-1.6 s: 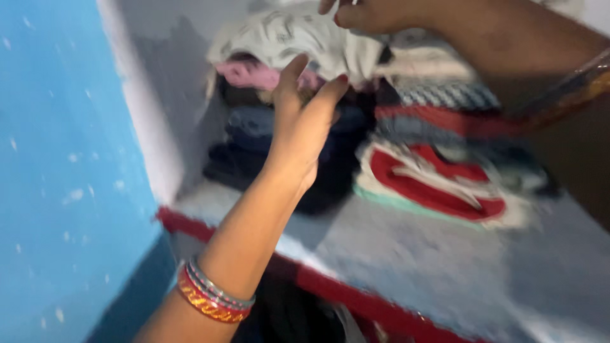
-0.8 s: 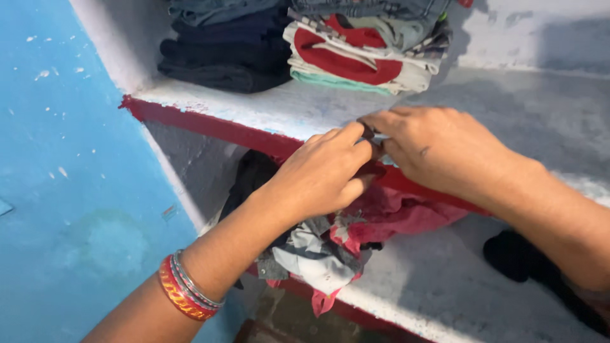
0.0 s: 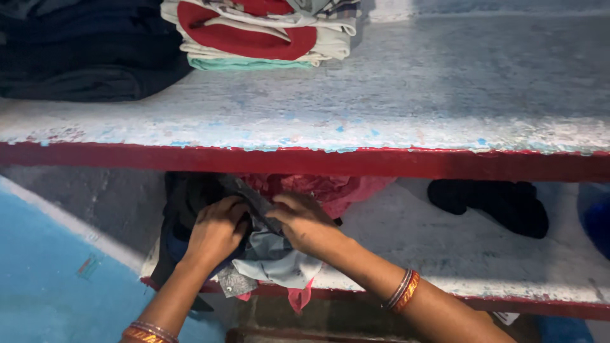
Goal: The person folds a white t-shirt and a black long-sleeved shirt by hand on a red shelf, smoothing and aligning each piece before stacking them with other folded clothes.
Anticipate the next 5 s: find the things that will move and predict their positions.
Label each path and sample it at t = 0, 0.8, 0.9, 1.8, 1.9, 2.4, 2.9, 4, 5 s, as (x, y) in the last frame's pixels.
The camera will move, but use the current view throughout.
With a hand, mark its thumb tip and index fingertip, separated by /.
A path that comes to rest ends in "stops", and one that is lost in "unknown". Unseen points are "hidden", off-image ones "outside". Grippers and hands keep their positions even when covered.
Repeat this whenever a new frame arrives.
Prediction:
black garment: (205, 195) (231, 206) (244, 212) (364, 236) (399, 251) (501, 276) outside outside outside
left hand: (243, 226)/(244, 208) (252, 180)/(247, 156) (266, 184)/(265, 161) (246, 227)/(226, 189) (254, 223)/(253, 192) (347, 224)/(358, 177) (372, 31)/outside (581, 45)/(545, 43) outside
right hand: (283, 225)/(268, 214) (276, 213)/(284, 177) (273, 198)/(276, 176) (429, 192)/(409, 187) (468, 206)/(445, 199) outside/(606, 216) outside outside outside

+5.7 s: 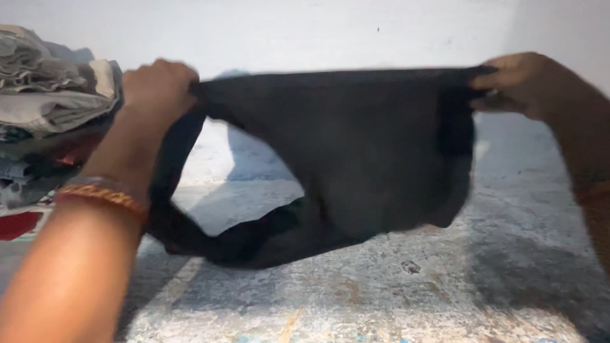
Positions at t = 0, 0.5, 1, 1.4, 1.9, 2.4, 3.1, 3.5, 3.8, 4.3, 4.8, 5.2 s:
black garment: (338, 171) (373, 235) (390, 271) (381, 261) (385, 257) (371, 214) (356, 225) (416, 221) (401, 188) (347, 171) (352, 152) (439, 220)
left hand: (196, 98)/(187, 84) (268, 277)/(276, 241) (333, 336)/(329, 290) outside/(341, 329) (346, 337)/(334, 333) (314, 140)/(317, 141) (307, 176)/(299, 173) (370, 191)/(360, 195) (332, 142)/(332, 146) (283, 111)/(284, 108) (322, 107)/(318, 102) (420, 228)/(425, 230)
right hand: (473, 77)/(471, 77) (605, 263)/(570, 248) (562, 289)/(547, 264) (571, 258)/(557, 236) outside/(607, 333) (543, 168)/(538, 172) (462, 184)/(464, 177) (550, 65)/(538, 62) (574, 42)/(568, 38) (543, 52)/(538, 48) (530, 89)/(531, 83) (479, 216)/(466, 190)

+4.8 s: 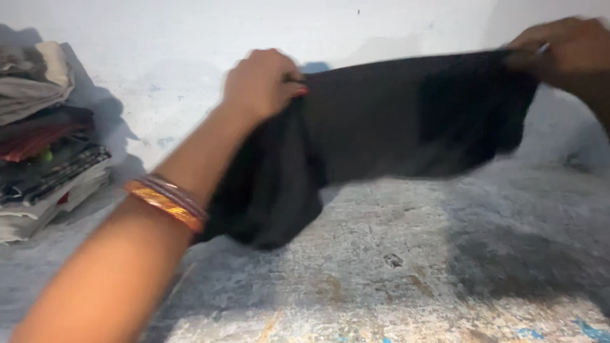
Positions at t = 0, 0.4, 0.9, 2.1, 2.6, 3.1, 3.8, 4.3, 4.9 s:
black garment: (334, 138) (423, 204) (372, 214) (345, 202) (361, 205) (338, 167) (333, 219) (354, 192) (324, 189)
left hand: (301, 91)/(298, 86) (405, 214)/(410, 215) (206, 264)/(216, 229) (72, 226)/(77, 206) (183, 226)/(184, 198) (14, 144)/(41, 123) (240, 259)/(250, 233) (201, 234)/(206, 208) (119, 211)/(118, 201)
right hand: (514, 69)/(515, 63) (463, 200)/(450, 173) (428, 156)/(420, 147) (405, 180)/(402, 173) (437, 148)/(437, 138) (442, 173)/(436, 162) (366, 174)/(362, 166) (418, 157)/(418, 146) (320, 164)/(323, 161)

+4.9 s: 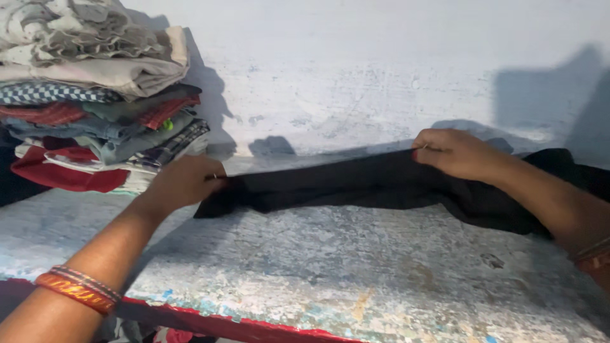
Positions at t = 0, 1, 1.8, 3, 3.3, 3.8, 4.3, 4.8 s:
black garment: (419, 183) (430, 194) (405, 208) (385, 213) (371, 209) (366, 208) (366, 212) (375, 206)
left hand: (226, 183)/(224, 174) (242, 198)/(224, 184) (167, 153)/(173, 114) (272, 165)/(252, 130) (237, 110)/(240, 104) (168, 160)/(184, 152) (322, 215)/(325, 187) (208, 167)/(207, 163)
right hand: (416, 156)/(416, 154) (470, 84)/(488, 70) (434, 62)/(435, 72) (359, 105)/(358, 113) (305, 111)/(300, 92) (390, 217)/(386, 196) (381, 202)/(382, 196) (400, 174)/(403, 170)

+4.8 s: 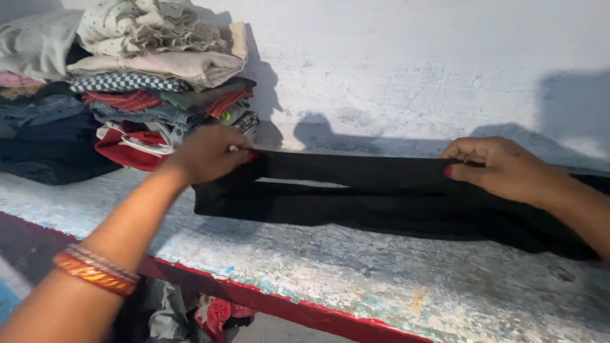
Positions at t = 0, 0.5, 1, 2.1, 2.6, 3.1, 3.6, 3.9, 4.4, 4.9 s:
black garment: (415, 202) (412, 196) (409, 203) (465, 217) (491, 212) (503, 228) (475, 222) (479, 225) (467, 212) (471, 226)
left hand: (252, 155)/(250, 151) (239, 175)/(234, 160) (177, 170)/(190, 156) (482, 140)/(489, 85) (371, 201)/(365, 177) (341, 185)/(329, 167) (320, 192)/(301, 171) (334, 229)/(321, 176) (400, 217)/(367, 183) (388, 211)/(366, 188)
right hand: (442, 172)/(445, 168) (459, 155)/(457, 156) (439, 217)/(437, 215) (484, 139)/(462, 159) (476, 165)/(471, 155) (464, 197)/(460, 196) (450, 177)/(459, 189) (423, 196)/(436, 188) (429, 136)/(432, 120) (433, 206)/(443, 195)

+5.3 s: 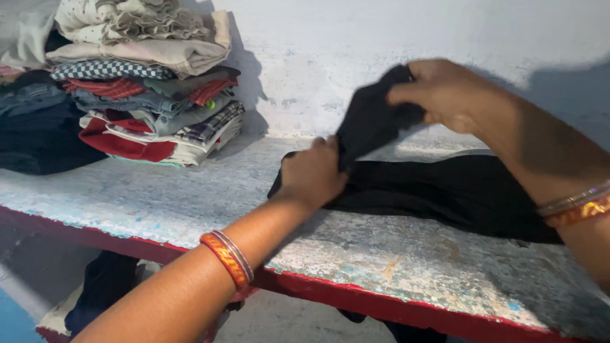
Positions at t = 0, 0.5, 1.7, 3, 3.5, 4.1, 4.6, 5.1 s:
black garment: (443, 192) (420, 196) (448, 200) (412, 194) (402, 193) (395, 192) (399, 200) (394, 192)
left hand: (348, 172)/(330, 149) (257, 171)/(266, 152) (267, 163)/(266, 139) (332, 166)/(328, 153) (393, 143)/(378, 127) (392, 162)/(385, 152) (414, 178)/(403, 157) (304, 149)/(291, 137)
right hand: (390, 100)/(388, 93) (364, 160)/(361, 152) outside (415, 161)/(412, 136) (424, 146)/(419, 133) (427, 186)/(420, 169) (422, 184)/(417, 171) (486, 179)/(510, 190)

